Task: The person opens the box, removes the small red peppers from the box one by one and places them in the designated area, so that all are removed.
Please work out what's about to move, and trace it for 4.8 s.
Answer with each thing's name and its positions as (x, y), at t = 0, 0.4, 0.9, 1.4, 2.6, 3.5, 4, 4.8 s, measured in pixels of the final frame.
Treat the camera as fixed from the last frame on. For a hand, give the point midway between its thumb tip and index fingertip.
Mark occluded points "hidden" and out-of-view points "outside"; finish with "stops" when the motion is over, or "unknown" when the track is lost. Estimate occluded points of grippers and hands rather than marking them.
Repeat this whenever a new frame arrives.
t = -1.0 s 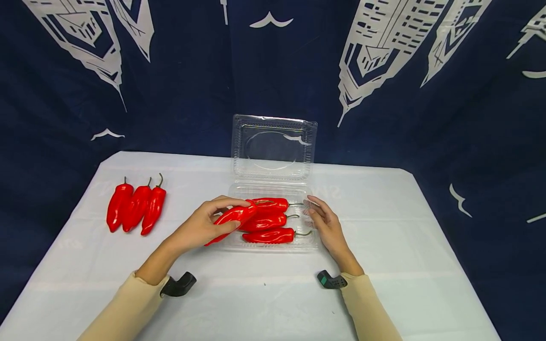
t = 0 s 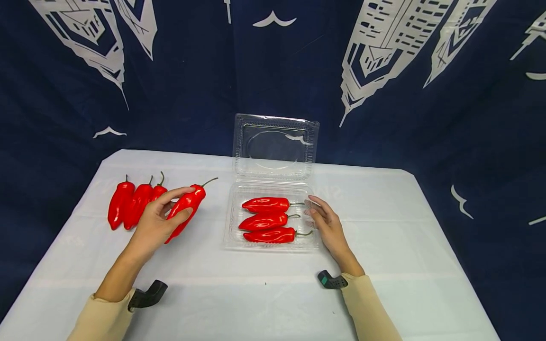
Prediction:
red chili pepper: (185, 209) (173, 205) (170, 201) (171, 200) (174, 200) (177, 203) stops
left hand: (199, 198) (186, 195) (179, 191) (180, 192) (180, 191) (183, 196) (180, 197) (182, 194)

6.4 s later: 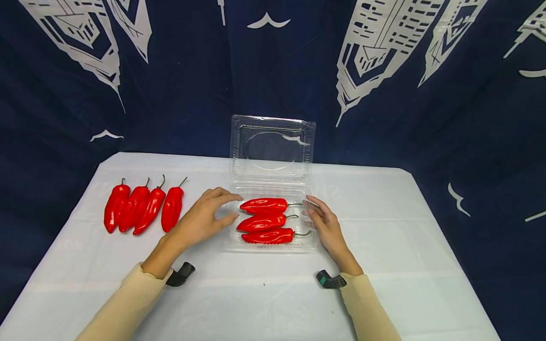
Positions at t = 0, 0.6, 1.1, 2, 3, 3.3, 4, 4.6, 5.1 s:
red chili pepper: (269, 236) (269, 236) (269, 236) (271, 237) (270, 237) (271, 237) (267, 228) (252, 220) (235, 215)
left hand: (245, 209) (264, 226) (273, 231) (282, 237) (284, 237) (285, 237) (283, 231) (267, 222) (251, 216)

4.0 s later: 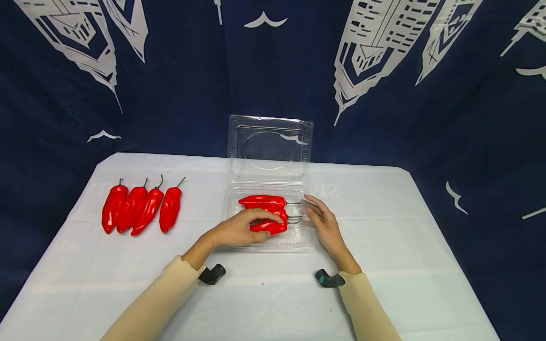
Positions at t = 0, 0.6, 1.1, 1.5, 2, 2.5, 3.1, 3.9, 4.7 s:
red chili pepper: (265, 227) (250, 220) (232, 215) (215, 216) (182, 223) (153, 240) (115, 246) (92, 257) (94, 260)
left hand: (281, 230) (265, 222) (249, 215) (231, 215) (200, 221) (170, 228) (130, 231) (100, 243) (102, 246)

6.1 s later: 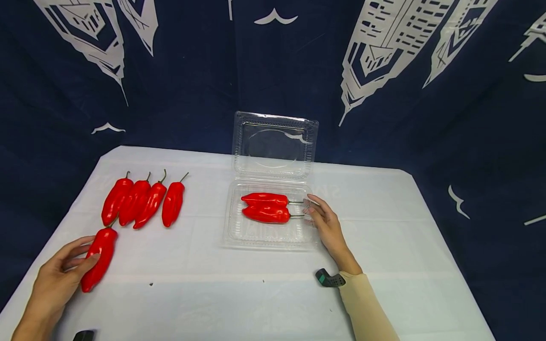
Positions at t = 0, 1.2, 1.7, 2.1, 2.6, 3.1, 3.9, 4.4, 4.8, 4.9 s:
left hand: (100, 243) (107, 215) (128, 204) (151, 193) (187, 187) (221, 186) (261, 197) (273, 202) (278, 206) (279, 208)

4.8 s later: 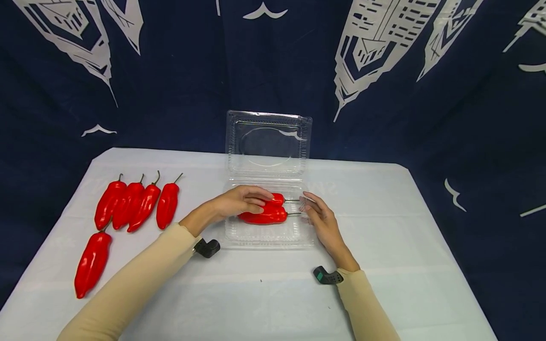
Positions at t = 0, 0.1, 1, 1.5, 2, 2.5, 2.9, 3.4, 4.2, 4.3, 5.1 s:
red chili pepper: (264, 216) (264, 218) (265, 225) (266, 226) (266, 226) (266, 227) (267, 225) (267, 223) (262, 218) (260, 216) (243, 210)
left hand: (274, 205) (275, 206) (279, 220) (281, 223) (280, 226) (279, 227) (280, 223) (279, 223) (273, 216) (271, 215) (253, 207)

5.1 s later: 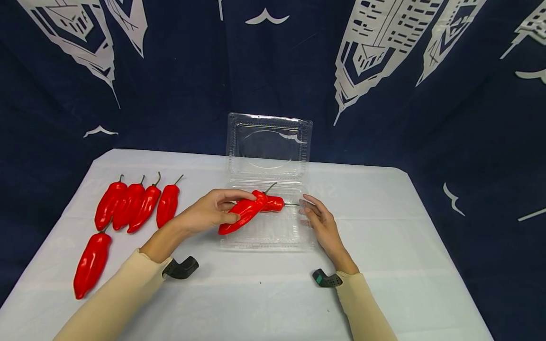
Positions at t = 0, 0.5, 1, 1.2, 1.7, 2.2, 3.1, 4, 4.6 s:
red chili pepper: (243, 212) (222, 215) (190, 218) (172, 223) (140, 242) (128, 253) (123, 262) (117, 272) (116, 275)
left hand: (253, 209) (232, 210) (198, 213) (180, 216) (150, 231) (138, 239) (135, 251) (128, 260) (126, 263)

